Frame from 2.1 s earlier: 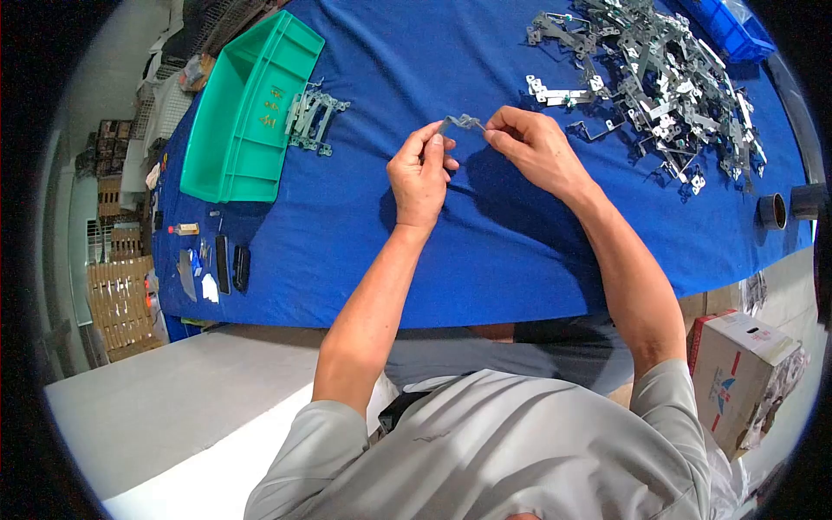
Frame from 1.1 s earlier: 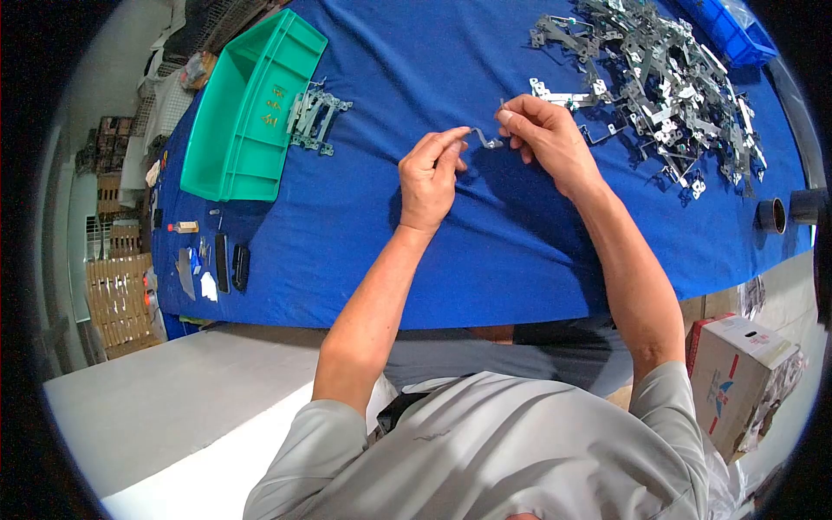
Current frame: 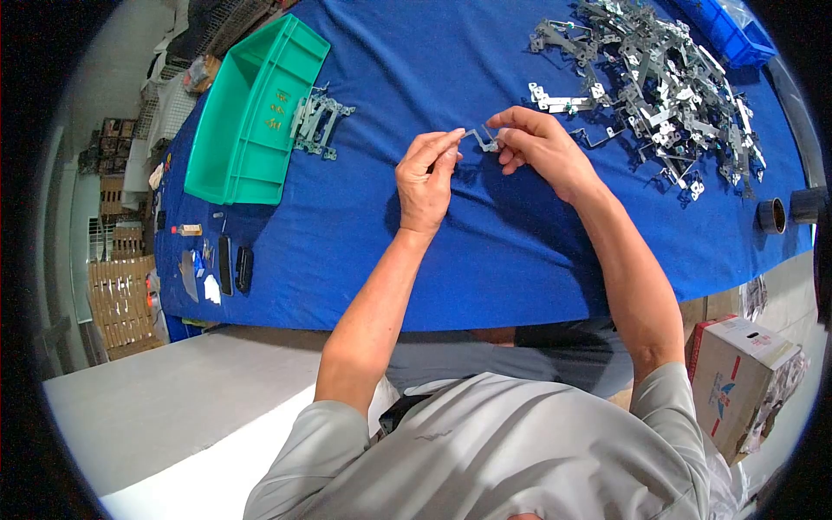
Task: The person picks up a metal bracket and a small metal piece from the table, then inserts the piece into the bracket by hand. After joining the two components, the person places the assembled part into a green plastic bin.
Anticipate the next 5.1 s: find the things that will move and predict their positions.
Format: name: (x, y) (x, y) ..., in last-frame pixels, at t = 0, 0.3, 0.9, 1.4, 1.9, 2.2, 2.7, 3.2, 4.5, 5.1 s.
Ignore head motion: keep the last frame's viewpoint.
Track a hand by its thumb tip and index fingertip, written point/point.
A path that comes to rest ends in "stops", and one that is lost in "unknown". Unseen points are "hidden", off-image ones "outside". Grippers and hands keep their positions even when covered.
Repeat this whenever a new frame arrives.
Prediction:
bent metal bracket: (463, 136) (470, 142) (446, 133) (446, 132) (456, 134) (468, 138) (446, 131) (452, 131) (448, 132) (465, 139)
left hand: (453, 146)/(460, 131) (462, 150)/(470, 137) (441, 140)/(445, 129) (442, 142)/(446, 130) (450, 146)/(457, 130) (457, 149)/(466, 134) (439, 141)/(443, 128) (444, 143)/(451, 127) (440, 142)/(446, 130) (453, 149)/(462, 136)

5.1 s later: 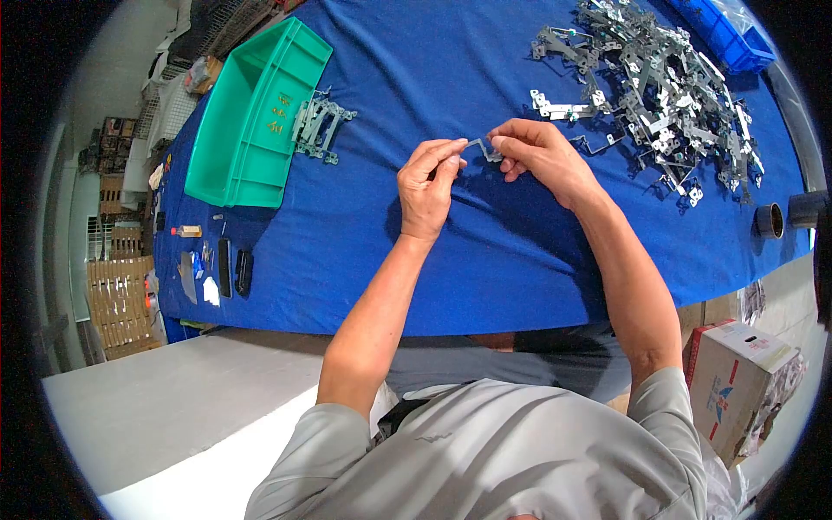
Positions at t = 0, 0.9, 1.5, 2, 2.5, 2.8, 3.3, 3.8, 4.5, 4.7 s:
left hand: (455, 155)/(464, 143) (443, 149)/(448, 137) (456, 156)/(465, 144) (446, 149)/(451, 139) (444, 149)/(451, 136) (447, 149)/(453, 135) (456, 154)/(464, 144) (444, 149)/(450, 137) (448, 148)/(455, 133) (450, 151)/(459, 135)

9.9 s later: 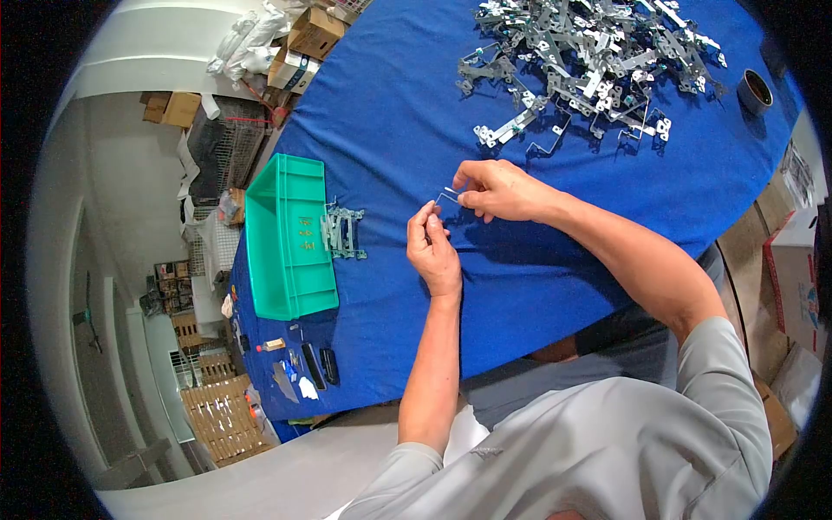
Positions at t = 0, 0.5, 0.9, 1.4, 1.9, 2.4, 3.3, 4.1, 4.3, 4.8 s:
bent metal bracket: (435, 205) (450, 204) (434, 210) (433, 207) (440, 205) (431, 209) (435, 205) (454, 206) (441, 220) (450, 230)
right hand: (464, 197)/(465, 197) (460, 186)/(466, 183) (460, 202)/(464, 201) (463, 198)/(468, 195) (463, 198)/(466, 196) (456, 187)/(462, 192) (467, 195)/(468, 192) (468, 176)/(472, 170) (461, 195)/(462, 187) (456, 224)/(461, 213)

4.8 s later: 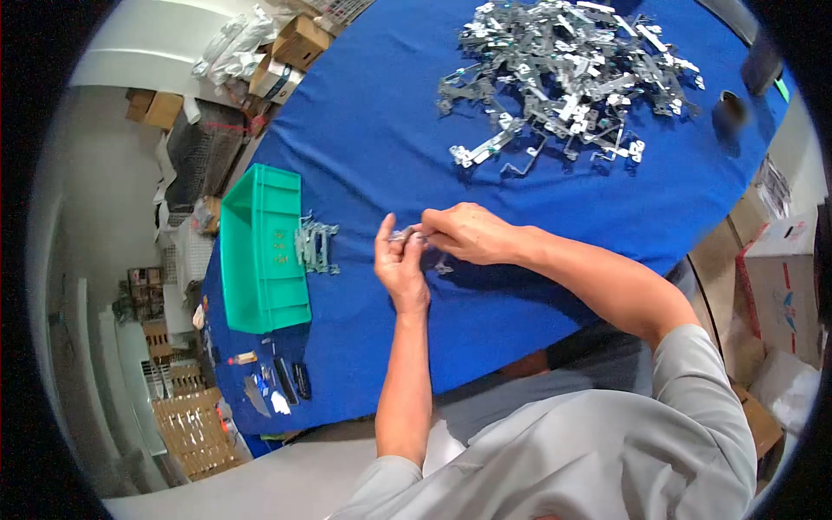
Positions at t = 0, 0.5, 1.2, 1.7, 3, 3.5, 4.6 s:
bent metal bracket: (424, 247) (437, 239) (406, 231) stops
left hand: (417, 235)/(392, 215) (428, 235)/(410, 206) (406, 232)/(402, 220) (415, 237)/(409, 218) (400, 231)/(405, 222) (416, 231)/(407, 218) (405, 231)/(405, 219)
right hand: (430, 242)/(435, 231) (432, 223)/(439, 219) (433, 224)/(441, 219) (439, 219)/(446, 213) (431, 221)/(440, 224) (439, 215)/(444, 212) (435, 220)/(440, 221)

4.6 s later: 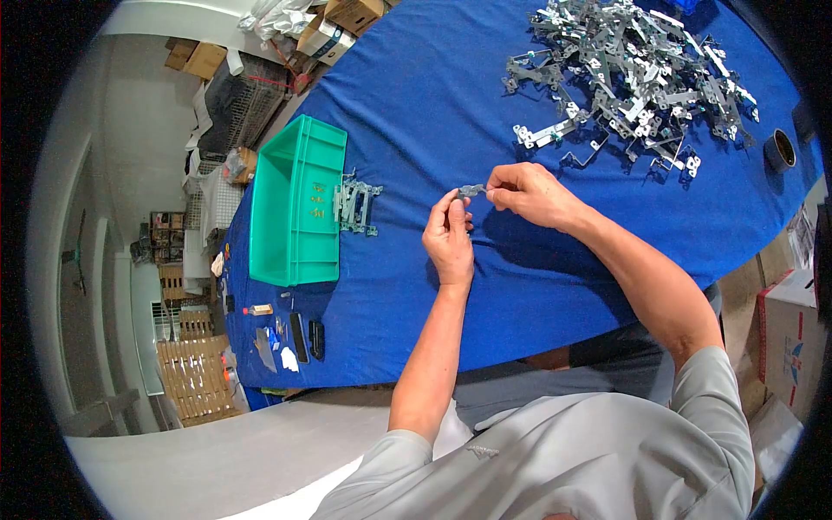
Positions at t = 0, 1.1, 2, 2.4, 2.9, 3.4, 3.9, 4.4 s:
bent metal bracket: (462, 200) (469, 202) (467, 197) (478, 198) (466, 199) stops
small metal pin: (485, 191) (491, 165) (490, 185) (491, 169) (487, 189) (486, 182) (488, 173) (490, 185)
left hand: (457, 201)/(458, 190) (466, 202)/(467, 194) (470, 202)/(461, 189) (479, 203)/(473, 191) (458, 201)/(461, 194) (469, 203)/(461, 189) stops
right hand: (491, 195)/(495, 197) (492, 172)/(497, 180) (500, 191)/(502, 193) (494, 175)/(497, 179) (494, 194)/(499, 196) (495, 182)/(492, 188) (491, 179)/(497, 185) (498, 190)/(502, 189)

